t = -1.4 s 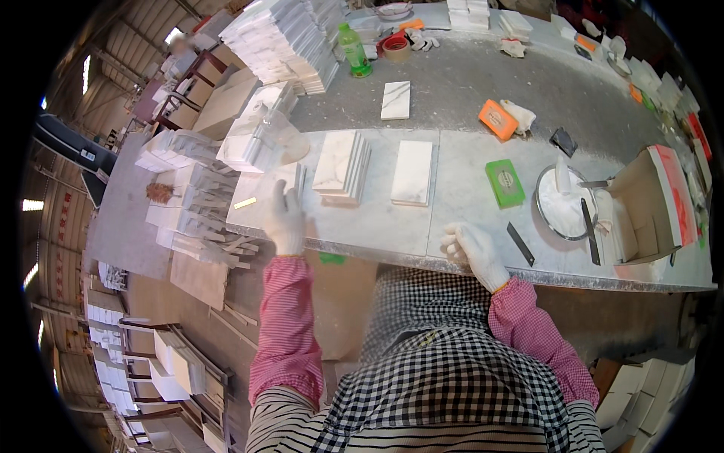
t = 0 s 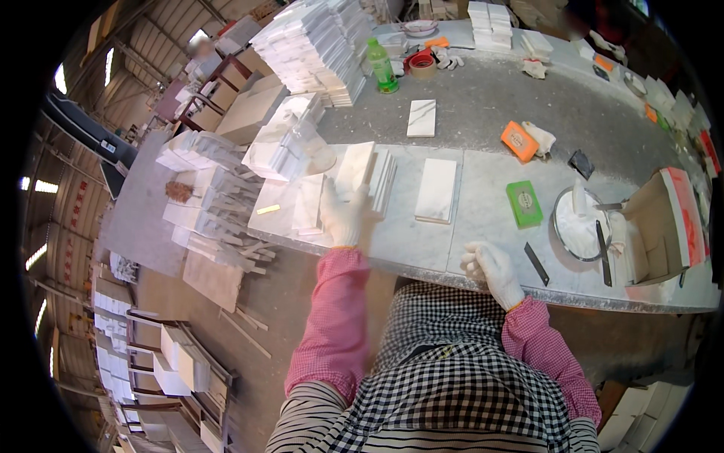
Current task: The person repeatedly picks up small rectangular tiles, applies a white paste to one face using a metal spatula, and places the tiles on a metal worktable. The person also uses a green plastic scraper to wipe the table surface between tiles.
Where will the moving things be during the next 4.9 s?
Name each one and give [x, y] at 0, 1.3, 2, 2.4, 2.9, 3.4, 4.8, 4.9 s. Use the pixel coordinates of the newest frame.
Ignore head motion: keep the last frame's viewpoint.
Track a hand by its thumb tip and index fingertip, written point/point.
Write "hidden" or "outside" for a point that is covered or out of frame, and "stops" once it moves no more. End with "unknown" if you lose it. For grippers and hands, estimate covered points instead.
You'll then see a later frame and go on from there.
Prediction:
white marble tile: [355, 171] [306, 173] [303, 203] stops
left hand: [363, 187]/[335, 179] [317, 187]/[297, 186] [319, 205]/[292, 206] [385, 187]/[358, 181] [391, 189]/[363, 184] [392, 192]/[359, 184] [387, 189]/[356, 177] [375, 182]/[354, 176]

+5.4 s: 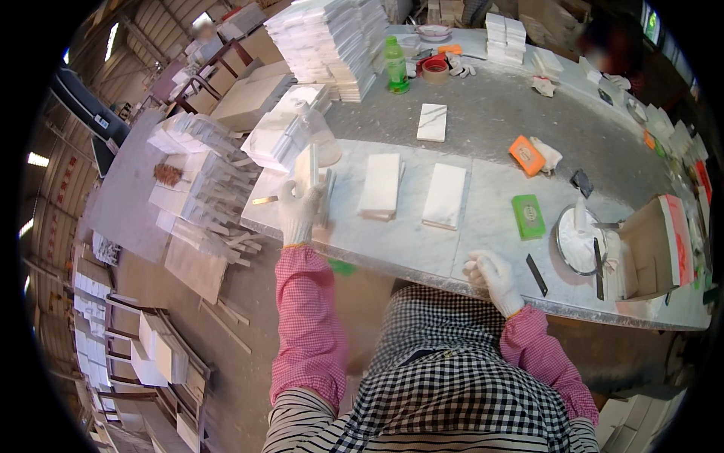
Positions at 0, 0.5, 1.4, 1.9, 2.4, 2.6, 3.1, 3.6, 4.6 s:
white marble tile: [307, 172] [314, 180] [308, 196] stops
white marble tile: [445, 195] [445, 195] [445, 195] [445, 195] [445, 194] [456, 193] [458, 206] [459, 215] [448, 247]
left hand: [319, 186]/[299, 184] [335, 188]/[304, 188] [407, 182]/[380, 169] [425, 207]/[426, 205] [424, 216]/[429, 209] [434, 215]/[440, 211] [456, 250]/[459, 233] [450, 269]/[455, 255] [433, 246]/[440, 236]
right hand: [480, 259]/[469, 257] [480, 257]/[470, 258] [483, 257]/[475, 256] [471, 232]/[466, 228] [463, 215]/[456, 216] [467, 208]/[463, 215] [484, 226]/[470, 227] [478, 242]/[472, 247] [466, 254]/[480, 224]

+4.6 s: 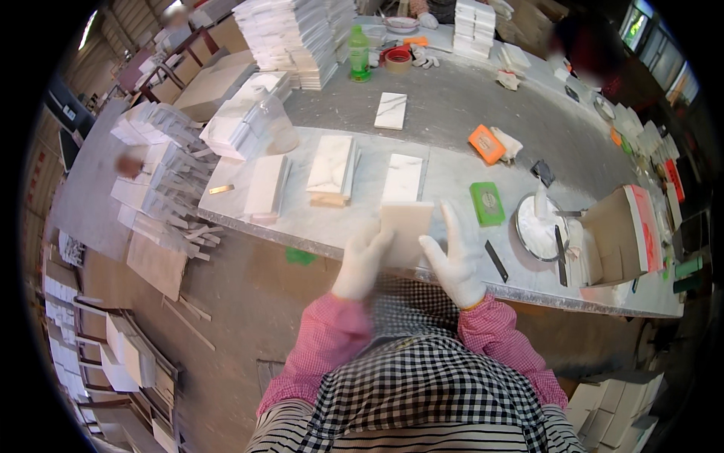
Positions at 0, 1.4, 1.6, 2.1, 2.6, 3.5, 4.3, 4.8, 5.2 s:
white marble tile: [405, 232] [333, 185] [326, 159] stops
white marble tile: [403, 179] [403, 179] [403, 179] [403, 179] [403, 179] [405, 175] [417, 191] [422, 205] [423, 211]
left hand: [390, 231]/[397, 222] [316, 171]/[324, 170] [312, 144]/[314, 145] [318, 148]/[309, 148] [362, 159]/[359, 150] [419, 201]/[390, 184] [405, 174]/[409, 172] [405, 190]/[414, 189] [406, 196]/[417, 191]
right hand: [423, 239]/[438, 209] [418, 254]/[419, 236] [419, 250]/[420, 237] [420, 249]/[421, 238] [419, 251]/[420, 237] [418, 252]/[419, 238] [427, 253]/[428, 244] [417, 257]/[451, 216] [418, 261]/[446, 223]

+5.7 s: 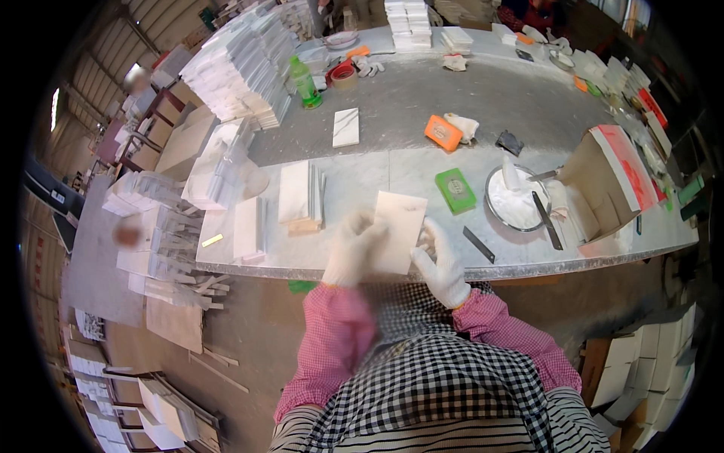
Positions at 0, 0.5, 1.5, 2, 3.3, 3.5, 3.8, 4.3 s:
white marble tile: [396, 231] [410, 231] [412, 248] [449, 234] [497, 215] [512, 213] stops
flat metal scraper blade: [478, 245] [478, 245] [475, 251] [503, 232] [524, 203] [531, 199] stops
left hand: [380, 223]/[379, 223] [399, 237]/[396, 232] [402, 230]/[408, 226] [445, 215]/[448, 216] [498, 203]/[500, 204] [509, 200]/[511, 199] stops
right hand: [412, 252]/[423, 221] [432, 230]/[435, 209] [482, 274]/[486, 258] [516, 248]/[513, 245] [539, 213]/[533, 217] [548, 213]/[541, 214] [548, 213]/[540, 212] [547, 209]/[541, 206]

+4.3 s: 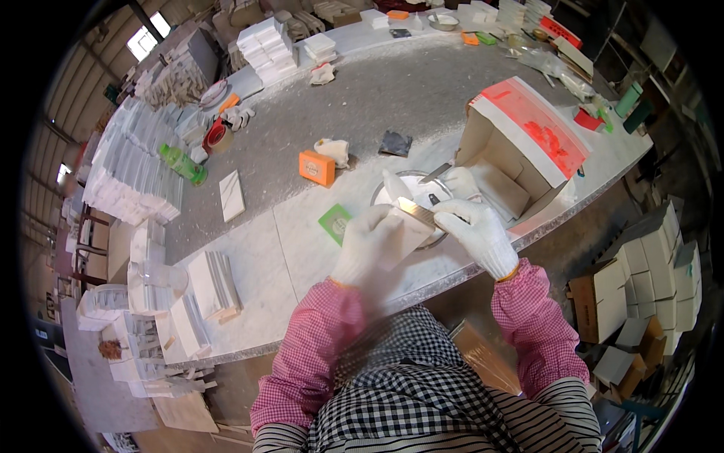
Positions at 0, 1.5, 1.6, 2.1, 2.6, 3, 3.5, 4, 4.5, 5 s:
flat metal scraper blade: [416, 212] [405, 216] [405, 215] [425, 229] [426, 203] [415, 211] [414, 210] [414, 211] [433, 234] [431, 232]
right hand: [442, 220]/[436, 216] [427, 219]/[421, 226] [428, 218]/[421, 225] [435, 230]/[434, 230] [448, 210]/[446, 212] [441, 216]/[437, 214] [442, 214]/[437, 211] [442, 214]/[438, 209] [445, 222]/[447, 221] [394, 176]/[402, 180]

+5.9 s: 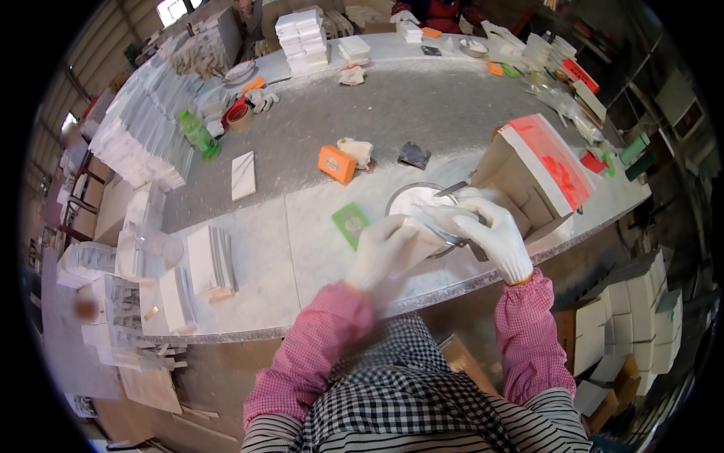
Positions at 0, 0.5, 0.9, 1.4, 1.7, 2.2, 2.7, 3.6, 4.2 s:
white marble tile: [416, 246] [418, 245] [417, 245] [419, 245] [420, 246] [420, 244] [416, 246] [395, 249] [399, 248]
small white glue bottle: [447, 216] [446, 221] [444, 221] [446, 222] [447, 222] [457, 208] [425, 193] [432, 187] [432, 187]
left hand: [411, 229]/[412, 227] [411, 228]/[413, 227] [412, 229]/[414, 225] [412, 230]/[414, 225] [411, 230]/[414, 225] [412, 231]/[415, 225] [410, 231]/[414, 228] [395, 228]/[398, 226] [406, 227]/[409, 225]
right hand: [458, 220]/[455, 215] [464, 218]/[460, 217] [463, 216]/[460, 216] [464, 217]/[460, 217] [463, 219]/[460, 219] [465, 210]/[461, 207] [424, 197]/[430, 196] [442, 237]/[448, 236] [448, 227]/[445, 229]

